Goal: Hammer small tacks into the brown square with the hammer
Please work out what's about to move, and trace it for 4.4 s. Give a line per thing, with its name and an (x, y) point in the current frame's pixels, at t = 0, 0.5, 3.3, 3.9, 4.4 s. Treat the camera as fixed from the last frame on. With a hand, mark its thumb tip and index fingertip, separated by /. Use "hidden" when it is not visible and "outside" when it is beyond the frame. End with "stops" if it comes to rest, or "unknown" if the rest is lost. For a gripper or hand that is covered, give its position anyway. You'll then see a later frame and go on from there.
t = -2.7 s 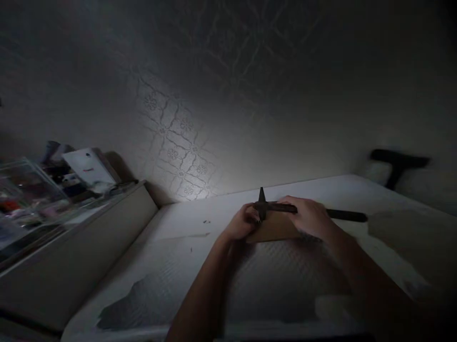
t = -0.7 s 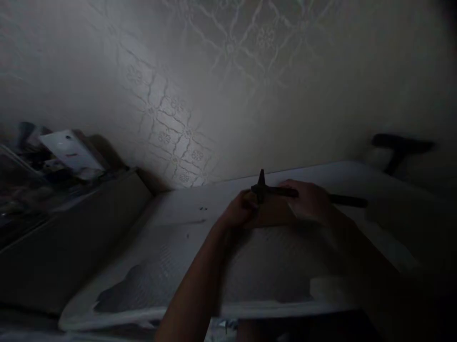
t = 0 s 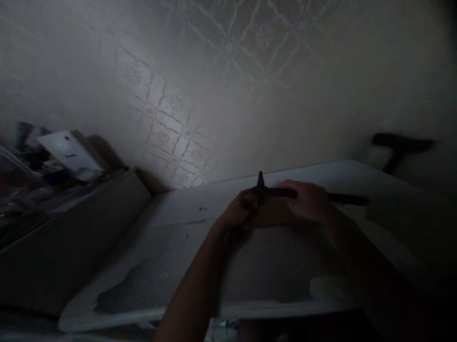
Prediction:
black-handled hammer: (305, 195) (304, 196) (326, 203) (327, 204) (327, 207)
left hand: (251, 215)/(255, 192) (250, 215)/(254, 192) (202, 210)/(200, 208) (204, 205)/(205, 204) (250, 198)/(249, 200)
right hand: (287, 197)/(277, 190) (286, 197)/(276, 190) (306, 193)/(305, 191) (303, 187)/(301, 183) (255, 203)/(249, 199)

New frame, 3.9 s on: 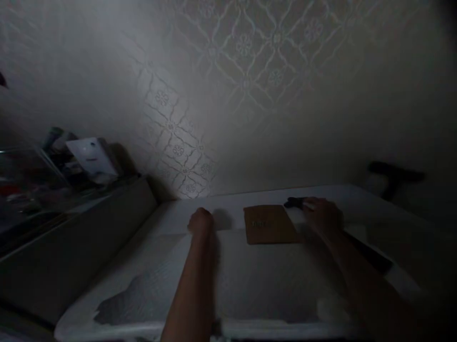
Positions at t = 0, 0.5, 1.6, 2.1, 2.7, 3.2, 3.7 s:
left hand: (210, 217)/(210, 216) (257, 213)/(255, 215) (255, 213)/(253, 212) (255, 215)/(253, 213) (260, 218)/(259, 218) (262, 225)/(261, 216) unknown
right hand: (306, 206)/(305, 202) (261, 218)/(255, 214) (266, 220)/(262, 222) (266, 221)/(260, 219) (268, 223)/(260, 218) stops

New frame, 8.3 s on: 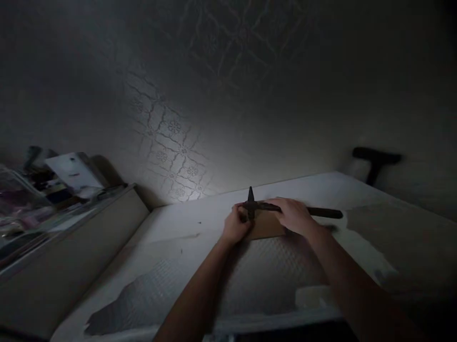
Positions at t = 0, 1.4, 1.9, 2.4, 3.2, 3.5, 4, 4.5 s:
left hand: (250, 222)/(244, 206) (249, 224)/(244, 205) (250, 237)/(241, 213) (251, 237)/(241, 213) (255, 240)/(239, 211) unknown

